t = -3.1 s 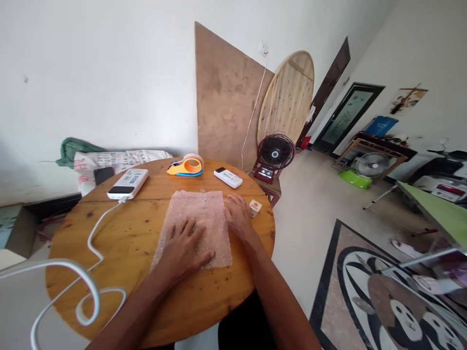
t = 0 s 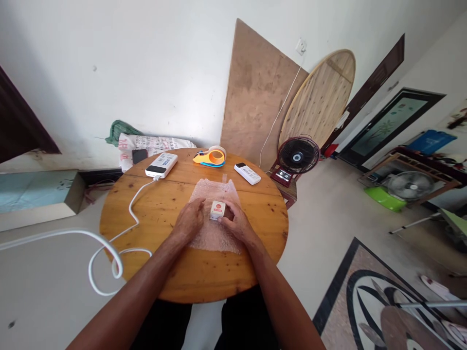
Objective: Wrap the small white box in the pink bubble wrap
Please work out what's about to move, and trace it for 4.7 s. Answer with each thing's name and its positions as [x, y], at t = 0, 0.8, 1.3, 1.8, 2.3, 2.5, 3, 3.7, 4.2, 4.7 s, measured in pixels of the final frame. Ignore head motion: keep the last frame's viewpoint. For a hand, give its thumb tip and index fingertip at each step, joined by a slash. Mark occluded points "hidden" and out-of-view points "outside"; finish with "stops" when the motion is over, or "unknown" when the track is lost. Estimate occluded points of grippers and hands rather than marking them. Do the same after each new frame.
pink bubble wrap sheet: [215, 216] [215, 216] [211, 210] [212, 204] [212, 202] [212, 201] [214, 206] stops
left hand: [199, 212]/[205, 200] [204, 215]/[211, 197] [208, 218]/[218, 202] [214, 213]/[214, 200] [211, 209]/[208, 204] [210, 207]/[208, 207] [211, 209]/[208, 211] [215, 209]/[215, 209] stops
right hand: [220, 220]/[221, 201] [225, 253]/[222, 248] [228, 234]/[225, 239] [233, 219]/[229, 221] [230, 202]/[226, 205] [228, 202]/[224, 204] [227, 207]/[225, 209] [229, 209]/[226, 212] [229, 209]/[229, 211] [229, 207]/[222, 204]

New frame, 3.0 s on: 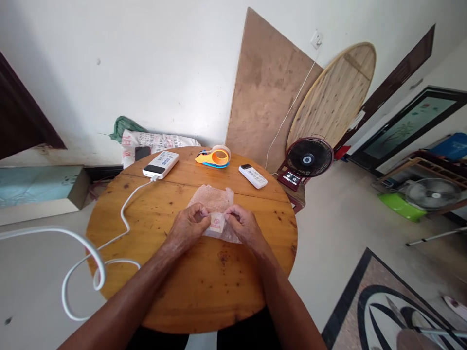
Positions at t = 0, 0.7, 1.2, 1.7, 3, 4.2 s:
left hand: [210, 217]/[207, 219] [214, 217]/[215, 217] [213, 216]/[213, 217] [213, 216]/[213, 217] [196, 216]/[198, 210] [191, 216]/[184, 223]
right hand: [228, 215]/[225, 218] [230, 217]/[227, 221] [231, 217]/[230, 219] [231, 216]/[223, 211] [217, 226]/[214, 224] [220, 227]/[208, 220]

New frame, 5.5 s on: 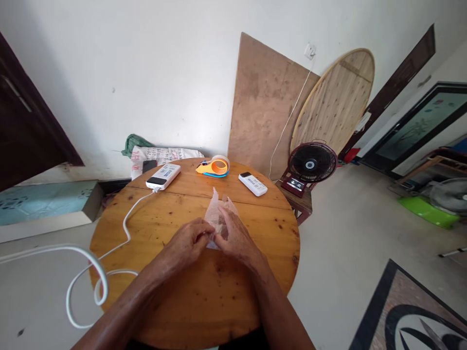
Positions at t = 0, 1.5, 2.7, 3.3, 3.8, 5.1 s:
left hand: [209, 235]/[217, 237] [211, 239]/[220, 239] [203, 234]/[213, 212] [210, 233]/[215, 216] [206, 237]/[217, 216] [205, 237]/[220, 227]
right hand: [218, 237]/[219, 207] [234, 236]/[236, 223] [215, 244]/[213, 222] [220, 243]/[219, 216] [221, 222]/[216, 216] [232, 208]/[235, 204]

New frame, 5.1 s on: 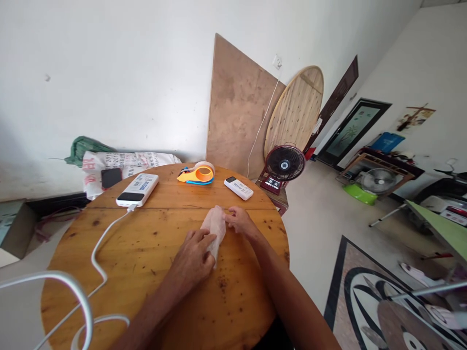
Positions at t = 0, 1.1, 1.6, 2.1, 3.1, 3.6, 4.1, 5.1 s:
small white box with red logo: hidden hidden hidden hidden [208, 249] [206, 261] [205, 268] [211, 265]
pink bubble wrap sheet: [214, 232] [214, 229] [212, 229] [212, 230] [211, 236] [205, 254] [205, 262] [211, 256]
left hand: [203, 253]/[217, 239] [205, 252]/[217, 242] [204, 253]/[217, 237] [206, 252]/[218, 241] [206, 248]/[198, 227] unknown
right hand: [224, 216]/[227, 211] [218, 216]/[225, 220] [213, 218]/[216, 217] [214, 217]/[217, 216] [211, 230]/[218, 227] [210, 252]/[215, 253] [206, 278]/[207, 267] [219, 246]/[216, 245]

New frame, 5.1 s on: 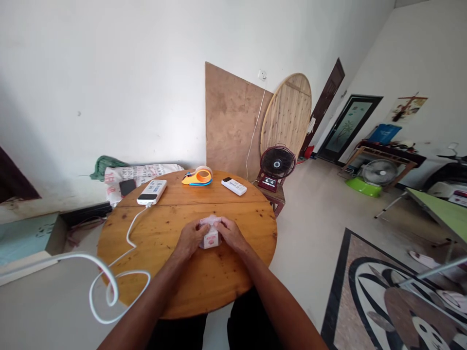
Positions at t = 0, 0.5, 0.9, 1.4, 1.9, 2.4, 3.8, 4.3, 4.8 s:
small white box with red logo: [210, 238] [211, 232] [211, 231] [211, 231] [211, 233] [211, 229] stops
left hand: [210, 226]/[212, 227] [213, 221]/[212, 217] [211, 222]/[212, 219] [212, 222]/[211, 221] [212, 224]/[213, 220] [211, 223]/[213, 222] [211, 221]/[212, 218] stops
right hand: [215, 224]/[213, 225] [212, 227]/[212, 221] [213, 227]/[212, 219] [213, 228]/[211, 223] [213, 228]/[211, 224] [213, 223]/[208, 224] [210, 233]/[204, 228] [212, 233]/[208, 224] [212, 234]/[215, 218]

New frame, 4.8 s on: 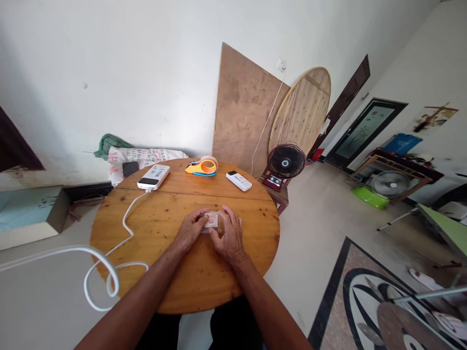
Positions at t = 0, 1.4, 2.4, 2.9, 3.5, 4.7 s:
left hand: [210, 217]/[211, 211] [209, 215]/[210, 212] [211, 216]/[210, 210] [209, 217]/[208, 208] [209, 215]/[206, 205] [202, 213]/[200, 203]
right hand: [212, 230]/[217, 213] [214, 216]/[209, 220] [213, 228]/[210, 218] [213, 228]/[216, 213] [213, 228]/[214, 213] [227, 219]/[229, 210]

